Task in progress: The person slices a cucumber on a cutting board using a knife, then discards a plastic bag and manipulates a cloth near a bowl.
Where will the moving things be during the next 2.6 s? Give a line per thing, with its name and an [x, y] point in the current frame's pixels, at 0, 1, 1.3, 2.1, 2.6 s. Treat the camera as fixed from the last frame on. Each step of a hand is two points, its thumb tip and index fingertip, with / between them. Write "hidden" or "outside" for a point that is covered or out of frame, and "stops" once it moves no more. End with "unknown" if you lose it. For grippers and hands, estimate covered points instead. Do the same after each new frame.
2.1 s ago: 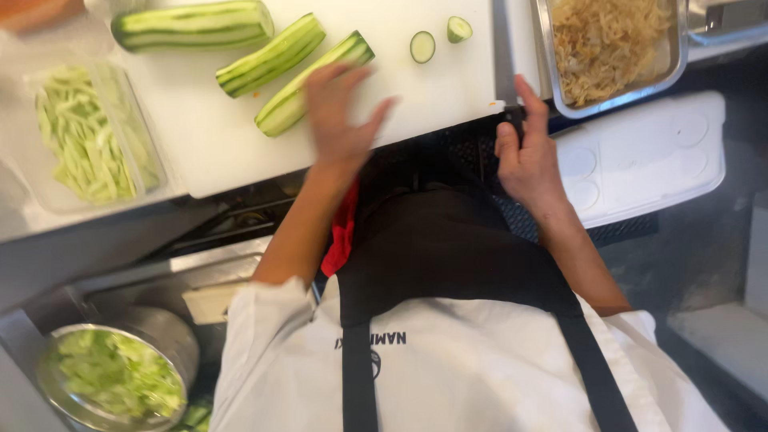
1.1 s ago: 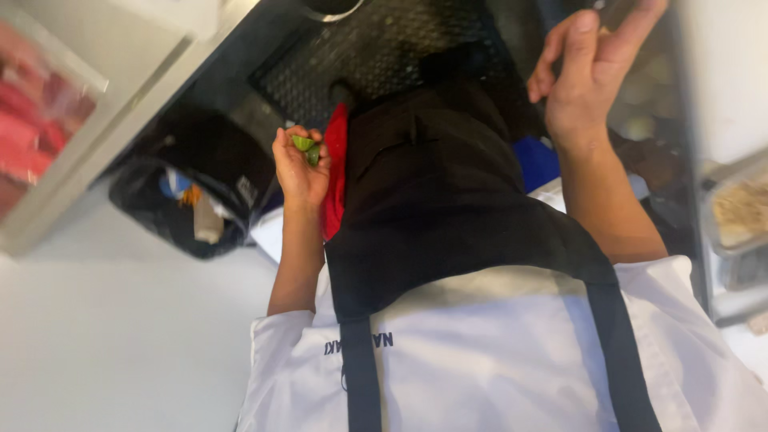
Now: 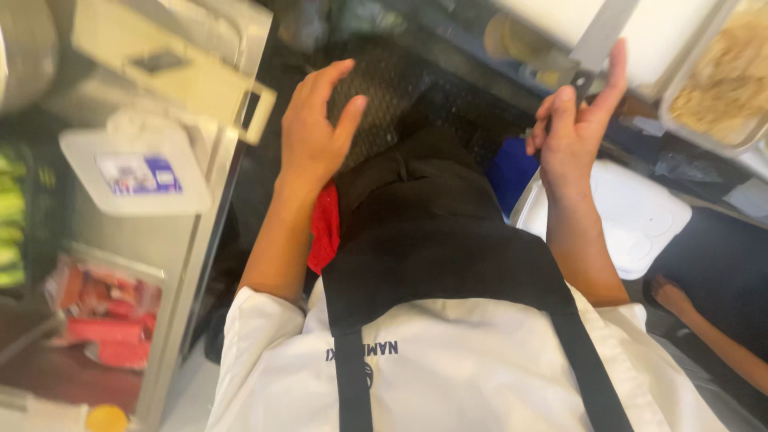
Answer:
black-handled kitchen knife: [596, 48] outside outside outside outside
left hand: [360, 100]/[346, 63] outside outside outside outside
right hand: [567, 86]/[624, 53] outside outside outside outside

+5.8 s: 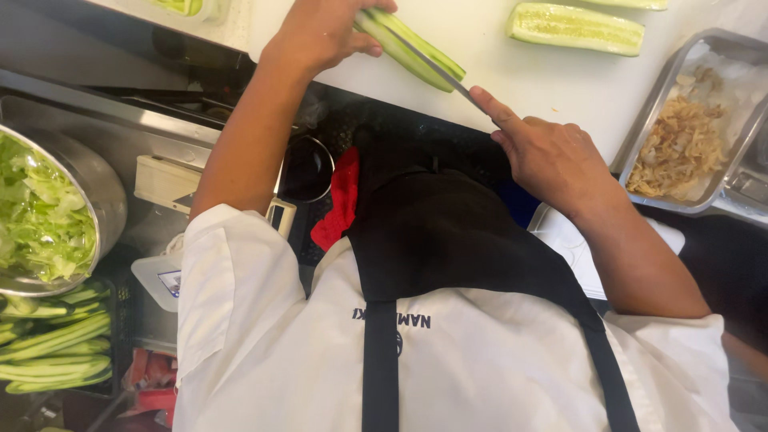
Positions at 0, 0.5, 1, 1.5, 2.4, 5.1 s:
black-handled kitchen knife: [446, 78] [396, 40] [422, 41] [445, 51] [506, 16] [393, 1]
peeled cucumber: [410, 50] [408, 48] [417, 41] [424, 40] [399, 34] hidden
left hand: [383, 50]/[387, 4] [379, 50]/[385, 13] [383, 39]/[375, 31] [385, 53]/[394, 11] [377, 46]/outside [361, 2]/[348, 3]
right hand: [498, 139]/[478, 85] [465, 102]/[431, 50] [457, 79]/[482, 71] [466, 81]/[487, 77] [520, 67]/[529, 67] [426, 31]/[456, 22]

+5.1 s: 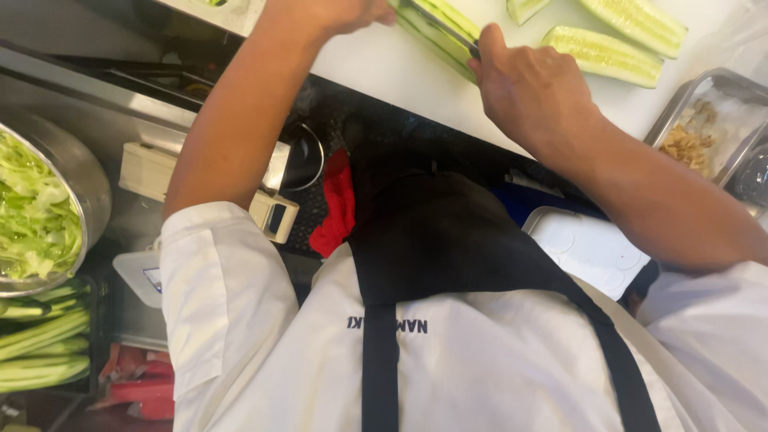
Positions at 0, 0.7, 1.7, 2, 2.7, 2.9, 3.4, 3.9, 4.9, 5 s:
black-handled kitchen knife: [444, 26] [538, 121] [574, 82] [601, 74] [630, 33] [621, 33] [493, 33] [473, 6] [598, 125] [600, 120]
long peeled cucumber: [434, 31] [463, 29] [461, 19] [475, 44] [475, 44] [472, 41] [481, 52] [473, 47] [497, 21] [509, 18]
left hand: [397, 13]/[380, 10] [404, 32]/[396, 1] [450, 24]/outside unknown
right hand: [474, 61]/[504, 55] [578, 169]/[603, 170] [567, 136]/[563, 126] [579, 128]/[579, 116] [618, 14]/[631, 13] [599, 65]/[608, 42] [511, 102]/[513, 42] [494, 77]/[491, 12] [581, 195]/[610, 158] [581, 195]/[609, 157]

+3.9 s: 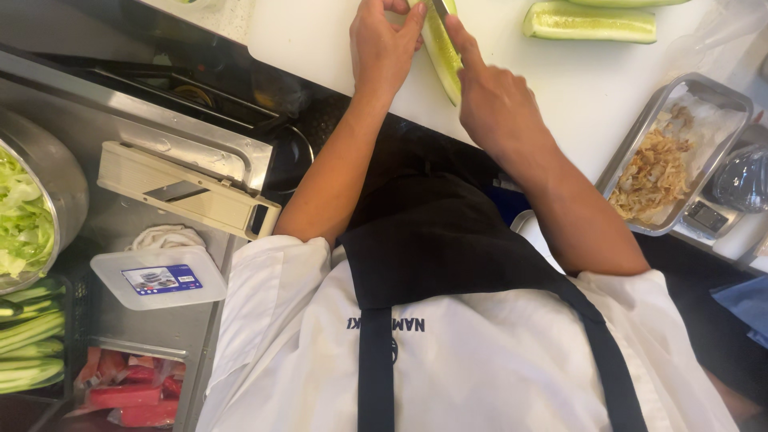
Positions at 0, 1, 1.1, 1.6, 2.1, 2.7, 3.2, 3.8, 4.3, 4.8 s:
black-handled kitchen knife: [440, 10] [571, 131] [573, 126] [589, 111] [628, 135] [541, 114] [525, 91] [526, 96] [605, 155] [633, 151]
peeled cucumber: [589, 23] [589, 23] [589, 23] [589, 23] [623, 36] [526, 107] [519, 104] [520, 101] [570, 98] [577, 98]
long peeled cucumber: [442, 50] [471, 27] [483, 24] [479, 1] outside stops
left hand: [422, 4]/[405, 5] [419, 51]/[443, 33] [432, 49]/[453, 24] [492, 87]/[509, 66] [557, 55]/[562, 26] [486, 97]/[520, 49] [481, 92]/[507, 47] [498, 77]/[509, 48] [527, 126]/[576, 94] [539, 95]/[566, 83]
right hand: [464, 80]/[459, 16] [557, 201]/[584, 163] [556, 200]/[584, 163] [561, 182]/[591, 147] [587, 190]/[626, 163] [569, 194]/[570, 151] [561, 163]/[552, 113] [557, 165]/[549, 122] [586, 231]/[613, 201] [594, 210]/[632, 183]

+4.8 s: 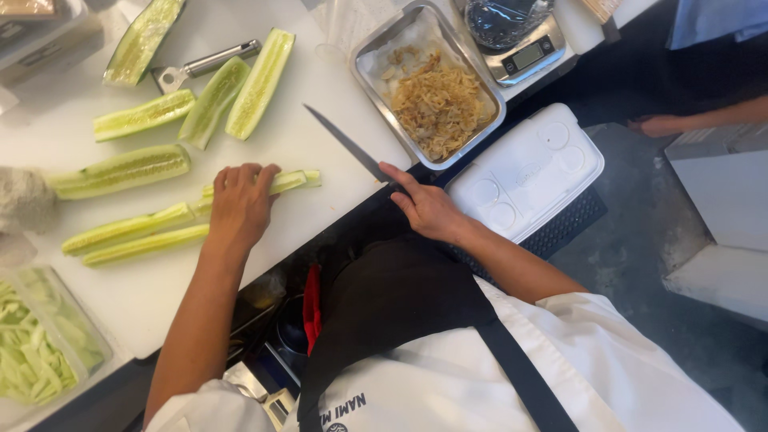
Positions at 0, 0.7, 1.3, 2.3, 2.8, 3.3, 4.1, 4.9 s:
black-handled kitchen knife: [354, 150] [340, 141] [374, 128] [260, 174] [298, 181] [396, 182] [379, 140] [396, 135]
peeled cucumber: [274, 184] [216, 220] [186, 223] stops
cucumber half: [260, 83] [260, 83] [291, 100] [273, 183] [282, 185] [251, 204] [282, 157] [282, 157]
cucumber half: [215, 102] [215, 102] [215, 102] [215, 102] [215, 102] [215, 102] [215, 102] [332, 161]
left hand: [275, 192]/[276, 172] [225, 220]/[232, 202] [281, 138]/[259, 99] [267, 188]/[266, 153] [270, 189]/[269, 161] [273, 195]/[270, 152] [273, 136]/[255, 119] [315, 171]/[336, 138]
right hand: [393, 198]/[384, 161] [373, 191]/[372, 149] [400, 185]/[403, 140] [316, 191]/[271, 172] [368, 202]/[321, 181] [455, 220]/[426, 193] [416, 195]/[412, 155] [433, 197]/[430, 157]

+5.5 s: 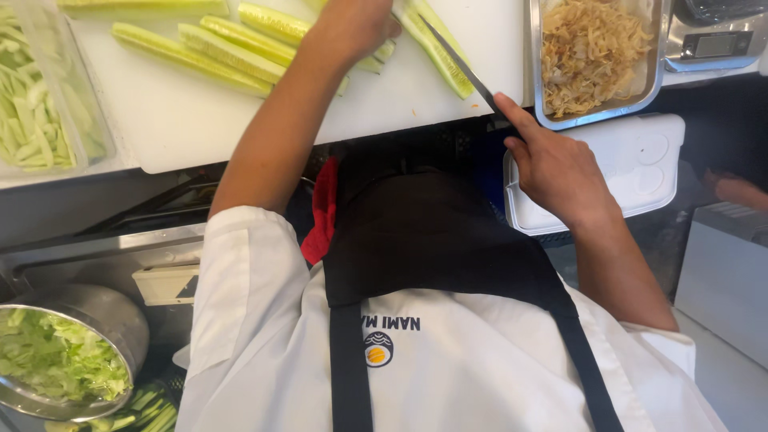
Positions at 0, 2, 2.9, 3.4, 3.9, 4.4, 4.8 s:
black-handled kitchen knife: [462, 66] [462, 57] [448, 33] [486, 54] [417, 43] [261, 94] [244, 90]
peeled cucumber: [240, 50] [300, 71] hidden hidden hidden hidden hidden
long peeled cucumber: [180, 50] [162, 49] hidden hidden hidden hidden hidden
long cucumber half: hidden hidden hidden hidden [203, 60] [267, 89] [269, 87]
bunch of cucumber spears: hidden [311, 49] [294, 24] [277, 2] stops
right hand: [508, 144]/[501, 95] [480, 132]/[490, 83] [463, 107]/[476, 57] [488, 135]/[507, 88] [438, 123]/[447, 70] [326, 130]/[287, 85] [300, 117]/[258, 76]

